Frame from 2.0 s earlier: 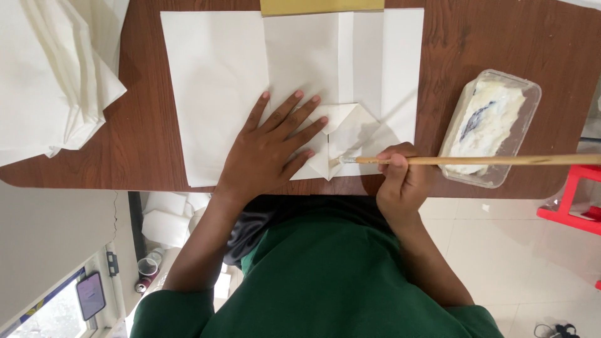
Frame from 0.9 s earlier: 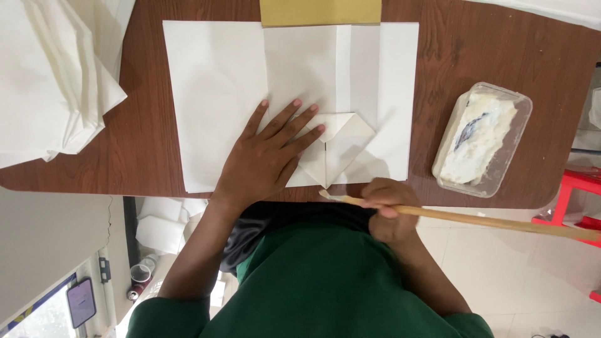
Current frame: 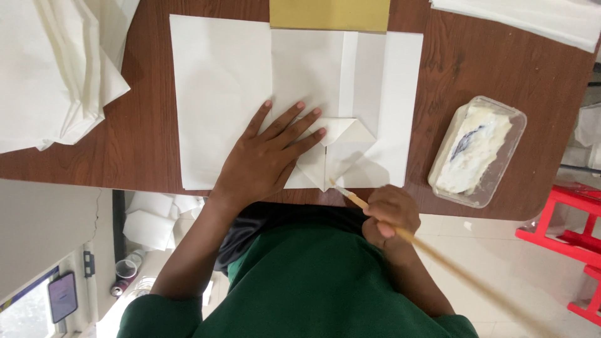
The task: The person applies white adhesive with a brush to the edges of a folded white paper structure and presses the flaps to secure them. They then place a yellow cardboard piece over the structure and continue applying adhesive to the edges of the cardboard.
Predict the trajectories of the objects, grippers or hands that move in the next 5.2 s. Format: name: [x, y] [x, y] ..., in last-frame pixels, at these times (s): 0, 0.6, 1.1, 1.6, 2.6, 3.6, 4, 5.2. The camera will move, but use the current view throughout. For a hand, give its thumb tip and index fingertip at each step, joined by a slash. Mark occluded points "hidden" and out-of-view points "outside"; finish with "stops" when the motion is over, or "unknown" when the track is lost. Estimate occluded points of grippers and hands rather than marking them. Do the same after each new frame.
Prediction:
wooden glue brush: [437, 256] [418, 261] [423, 232] [454, 227] [563, 222] [586, 206] [597, 211] [434, 251]
left hand: [300, 154]/[326, 130] [303, 155]/[327, 131] [303, 154]/[326, 132] [307, 154]/[329, 131] [442, 190]/[444, 161] [429, 184]/[434, 166] [433, 186]/[444, 164] [329, 194]/[334, 139]
right hand: [386, 233]/[362, 210] [366, 221]/[351, 201] [366, 214]/[339, 202] [396, 213]/[368, 202] [522, 160]/[507, 154] [534, 176]/[507, 170] [566, 194]/[525, 186] [369, 207]/[372, 195]

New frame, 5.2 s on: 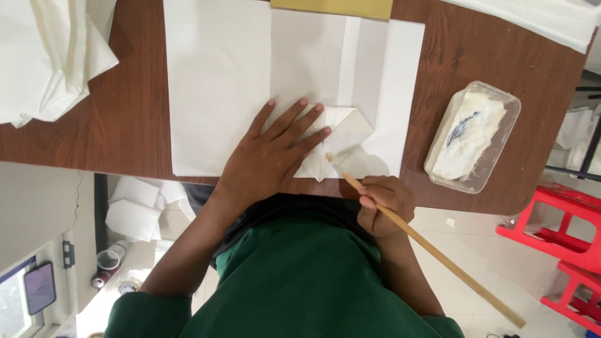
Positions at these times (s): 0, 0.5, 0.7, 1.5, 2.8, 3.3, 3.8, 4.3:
wooden glue brush: [427, 245] [445, 222] [431, 237] [432, 221] [428, 142] [442, 203] [385, 250] [439, 242]
left hand: [323, 185]/[330, 129] [309, 152]/[322, 120] [324, 178]/[323, 118] [325, 180]/[323, 118] [290, 149]/[314, 110] stops
right hand: [363, 199]/[367, 188] [395, 183]/[383, 183] [371, 198]/[364, 191] [373, 203]/[360, 193] [343, 147]/[333, 145] [373, 186]/[359, 177] [343, 212]/[339, 195] [386, 219]/[368, 206]

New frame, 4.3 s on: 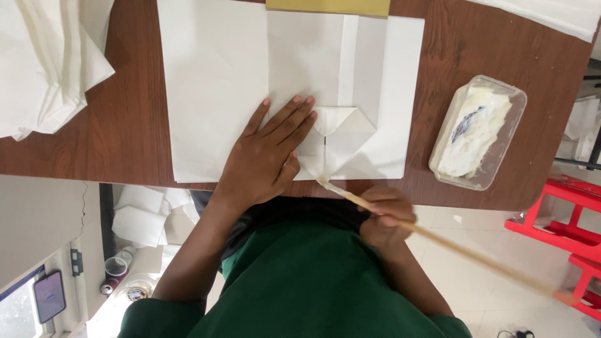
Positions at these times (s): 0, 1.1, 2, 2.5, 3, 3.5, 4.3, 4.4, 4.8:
wooden glue brush: [446, 243] [436, 204] [457, 168] [423, 248] [472, 198] [474, 233] [498, 132] [502, 131] [491, 137]
folded white paper bag: [325, 87] [325, 86] [325, 85] [325, 86] [335, 99] stops
left hand: [293, 151]/[316, 113] [293, 150]/[317, 113] [291, 149]/[316, 111] [293, 148]/[318, 112] [298, 175]/[312, 151] [405, 205]/[404, 208] [526, 69]/[530, 87] [526, 68]/[529, 84] [524, 64]/[535, 69]
right hand: [390, 221]/[372, 208] [365, 184]/[351, 176] [389, 179]/[373, 178] [379, 202]/[375, 193] [449, 185]/[447, 185] [442, 209]/[428, 200] [492, 199]/[496, 199] [497, 198]/[500, 198] [497, 198]/[497, 197]

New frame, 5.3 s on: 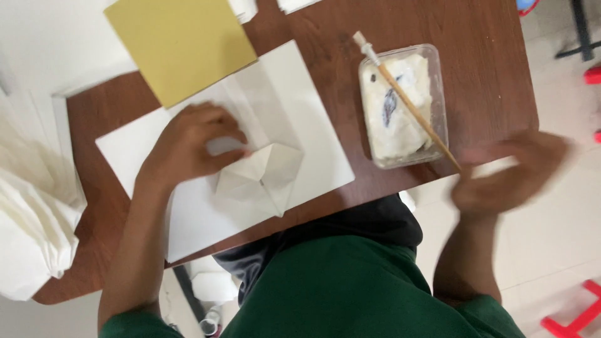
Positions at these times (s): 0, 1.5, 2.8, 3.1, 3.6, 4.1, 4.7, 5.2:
folded white paper bag: [249, 131] [246, 131] [248, 131] [250, 125] [243, 134] [235, 141] [234, 145] [218, 228]
yellow cardboard template: [183, 47] [183, 47] [183, 47] [183, 47] [183, 47] [183, 47] [183, 47] [68, 221]
left hand: [249, 154]/[242, 143] [243, 181]/[224, 170] [250, 179]/[225, 170] [249, 177]/[222, 169] [242, 211]/[240, 189] [240, 205]/[239, 192] [218, 229]/[212, 222] [65, 276]/[78, 247]
right hand: [476, 157]/[477, 153] [242, 185]/[241, 175] [263, 182]/[259, 169] [240, 196]/[244, 155] [259, 176]/[263, 182] [267, 205]/[268, 197] [249, 195]/[248, 185] [287, 260]/[276, 251]

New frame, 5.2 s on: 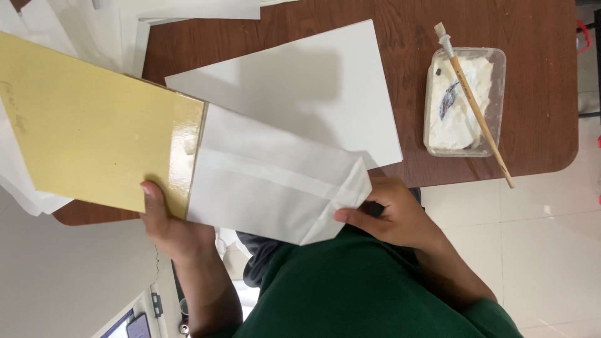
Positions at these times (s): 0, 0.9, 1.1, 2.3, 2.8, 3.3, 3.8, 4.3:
folded white paper bag: [274, 177] [527, 51] [463, 66] [85, 118] [46, 125] stops
yellow cardboard template: [127, 141] [208, 129] [275, 112] [318, 95] [307, 99] [300, 104] [316, 109] [312, 112]
flat white paper sheets: [291, 94] [291, 94] [291, 94] [291, 94] [291, 94] [244, 131] [308, 132] [282, 152]
left hand: [138, 176]/[147, 158] [168, 169]/[171, 160] [241, 132]/[248, 117] [94, 190]/[151, 187] [159, 171]/[163, 155] [226, 148]/[196, 113] [229, 143]/[205, 120] [221, 124]/[198, 90]
right hand: [344, 214]/[336, 204] [479, 138]/[467, 143] [412, 159]/[409, 154] [328, 124]/[337, 114] [325, 130]/[329, 116] [402, 141]/[406, 122] [397, 137]/[416, 91] [369, 143]/[411, 99]

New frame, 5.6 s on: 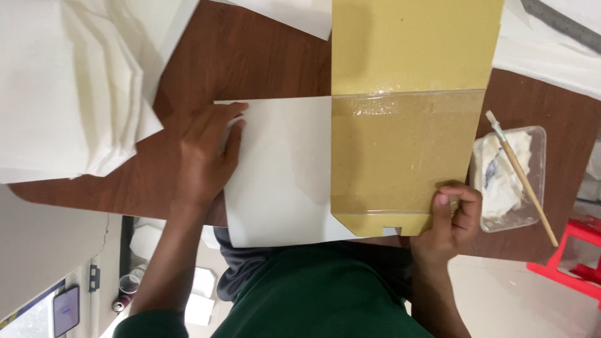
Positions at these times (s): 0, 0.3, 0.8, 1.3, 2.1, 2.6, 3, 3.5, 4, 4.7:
yellow cardboard template: [408, 103] [379, 106] [363, 122] [360, 94] [358, 104] [355, 102] [355, 102] [354, 104] [357, 104] [360, 77]
flat white paper sheets: [305, 169] [296, 154] [289, 165] [286, 168] [286, 168] [286, 168] [286, 168] [286, 168] [286, 168] [334, 128]
left hand: [242, 119]/[246, 105] [256, 136]/[242, 94] [264, 150]/[236, 96] [266, 154]/[250, 114] [263, 150]/[252, 117] [261, 150]/[251, 118] [262, 151]/[250, 118] [261, 151]/[251, 118] [242, 164]/[236, 126] [365, 187]/[376, 150]
right hand: [445, 194]/[448, 194] [416, 183]/[414, 179] [395, 207]/[399, 203] [367, 201]/[377, 171] [357, 217]/[361, 186] [358, 219]/[359, 194] [358, 219]/[358, 196] [359, 218]/[358, 196] [358, 219]/[360, 195] [369, 220]/[376, 186]

